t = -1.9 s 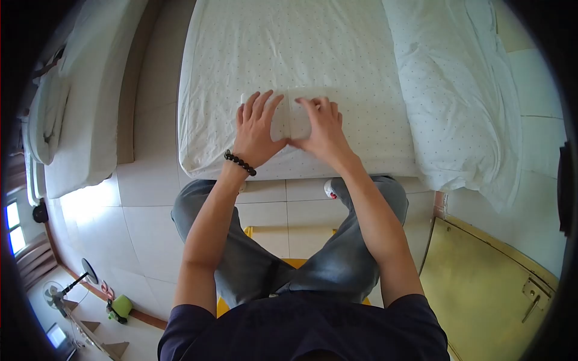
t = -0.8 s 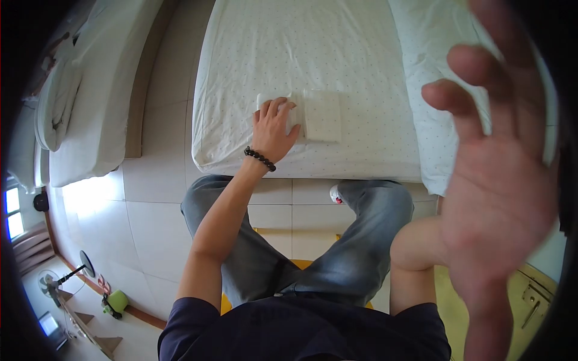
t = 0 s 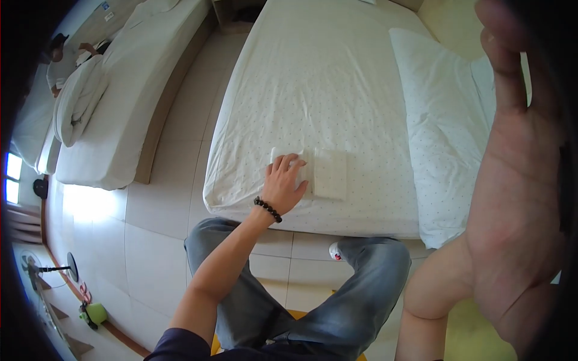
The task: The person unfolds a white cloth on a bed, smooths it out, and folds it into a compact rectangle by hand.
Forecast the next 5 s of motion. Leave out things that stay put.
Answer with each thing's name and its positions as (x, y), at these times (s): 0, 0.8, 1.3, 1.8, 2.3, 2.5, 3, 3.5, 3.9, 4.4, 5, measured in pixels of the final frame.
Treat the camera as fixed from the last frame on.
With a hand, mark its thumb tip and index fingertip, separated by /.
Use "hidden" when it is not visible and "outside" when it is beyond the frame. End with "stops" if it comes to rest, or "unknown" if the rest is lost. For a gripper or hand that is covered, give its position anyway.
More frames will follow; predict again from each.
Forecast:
white dotted cloth: (311, 173) (311, 173) (310, 171) (327, 176) (326, 174) (307, 175) (308, 173) (315, 181) (311, 177) (308, 176) (295, 192)
left hand: (299, 187)/(300, 168) (303, 183)/(302, 159) (302, 183)/(299, 153) (298, 181)/(294, 150) (276, 176)/(284, 143) (236, 171)/(238, 141) (252, 163)/(259, 141) (259, 169)/(266, 154) (246, 163)/(242, 155) (249, 162)/(243, 159) (256, 193)/(256, 181)

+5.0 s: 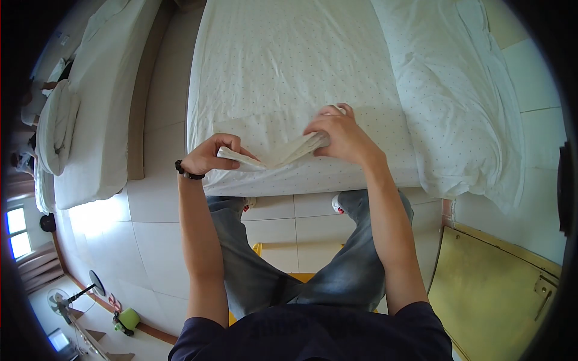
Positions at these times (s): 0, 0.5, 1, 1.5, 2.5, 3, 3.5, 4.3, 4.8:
white dotted cloth: (275, 157) (290, 136) (293, 127) (294, 103) (292, 142) (291, 134) stops
left hand: (234, 167)/(231, 155) (215, 145)/(210, 138) (197, 115)/(201, 112) (196, 121)/(202, 116) (210, 149)/(211, 147) (216, 125)/(216, 125) (252, 126)/(246, 105) (249, 135)/(241, 112) (225, 131)/(204, 119)
right hand: (323, 147)/(310, 125) (368, 129)/(367, 123) (383, 111)/(379, 103) (387, 114)/(382, 106) (371, 143)/(369, 137) (365, 117)/(365, 114) (343, 115)/(350, 94) (322, 132)/(344, 109) (308, 124)/(326, 96)

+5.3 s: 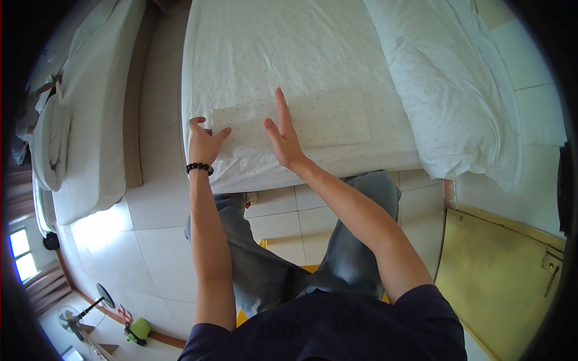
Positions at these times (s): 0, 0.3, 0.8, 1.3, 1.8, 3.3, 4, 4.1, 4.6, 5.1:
white dotted cloth: (291, 125) (292, 123) (294, 120) (317, 110) (332, 112) (331, 118) (292, 121) (288, 123) (292, 129) (291, 129)
left hand: (227, 131)/(204, 122) (225, 129)/(206, 119) (236, 117)/(239, 104) (286, 110)/(276, 95) (321, 130)/(301, 99) (312, 131)/(298, 115) (262, 111)/(260, 97) (256, 107)/(253, 92) (266, 119)/(258, 95) (258, 137)/(270, 120)

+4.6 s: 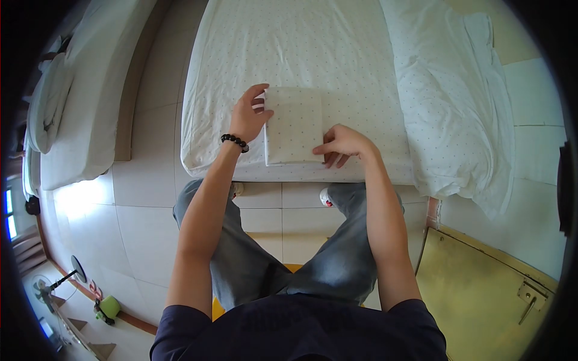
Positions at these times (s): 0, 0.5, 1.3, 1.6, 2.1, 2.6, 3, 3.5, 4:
left hand: (270, 111)/(267, 86) (259, 128)/(274, 112) (273, 128)/(290, 115) (274, 125)/(290, 112) (271, 129)/(281, 120) (267, 114)/(260, 103) (274, 107)/(264, 85) (279, 107)/(272, 83) (274, 102)/(264, 89)
right hand: (317, 155)/(323, 156) (320, 111)/(324, 102) (313, 134)/(308, 103) (321, 133)/(307, 110) (323, 129)/(315, 120) (318, 107)/(324, 117) (315, 96)/(319, 106) (316, 95)/(324, 104) (309, 93)/(314, 103)

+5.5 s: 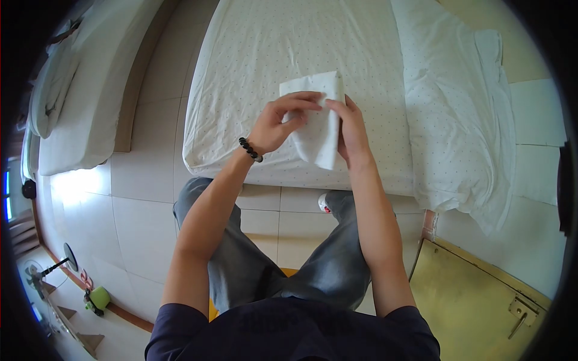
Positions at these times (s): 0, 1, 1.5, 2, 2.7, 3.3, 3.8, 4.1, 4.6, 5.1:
white dotted cloth: (314, 119) (299, 139) (299, 138) (303, 112) stops
left hand: (307, 117)/(314, 97) (263, 124)/(281, 110) (272, 142)/(288, 132) (278, 122)/(275, 122) (281, 119)/(272, 124) (306, 141)/(314, 109) (306, 137)/(311, 108) (298, 131)/(309, 104) (288, 128)/(305, 105) (285, 128)/(305, 109)
right hand: (329, 100)/(322, 96) (337, 154)/(326, 130) (328, 150)/(316, 139) (326, 122)/(328, 130) (327, 116)/(332, 133) (346, 107)/(342, 105) (404, 315)/(393, 321) outside outside (397, 360)/(388, 360)

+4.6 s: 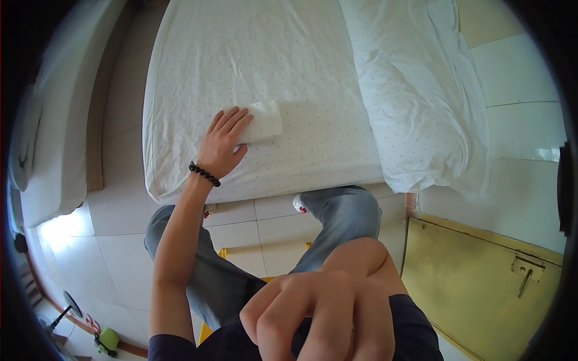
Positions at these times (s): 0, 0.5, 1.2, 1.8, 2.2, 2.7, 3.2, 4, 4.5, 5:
white dotted cloth: (255, 124) (254, 123) (244, 111) (236, 107) (247, 128) (249, 138) (249, 133) (253, 134) (253, 130) (256, 130)
left hand: (239, 140)/(251, 114) (236, 141)/(251, 118) (222, 106)/(222, 98) (198, 97)/(210, 92) (201, 114)/(202, 94) (235, 172)/(244, 133) (231, 158)/(229, 119) (258, 149)/(243, 115) (266, 150)/(247, 114) (268, 148)/(247, 109)
right hand: outside outside (275, 136)/(287, 122) (253, 132)/(259, 117) (281, 146)/(271, 115) (281, 163)/(266, 135) (278, 142)/(277, 109) (274, 145)/(266, 112) (269, 138)/(283, 103) (273, 128)/(293, 116)

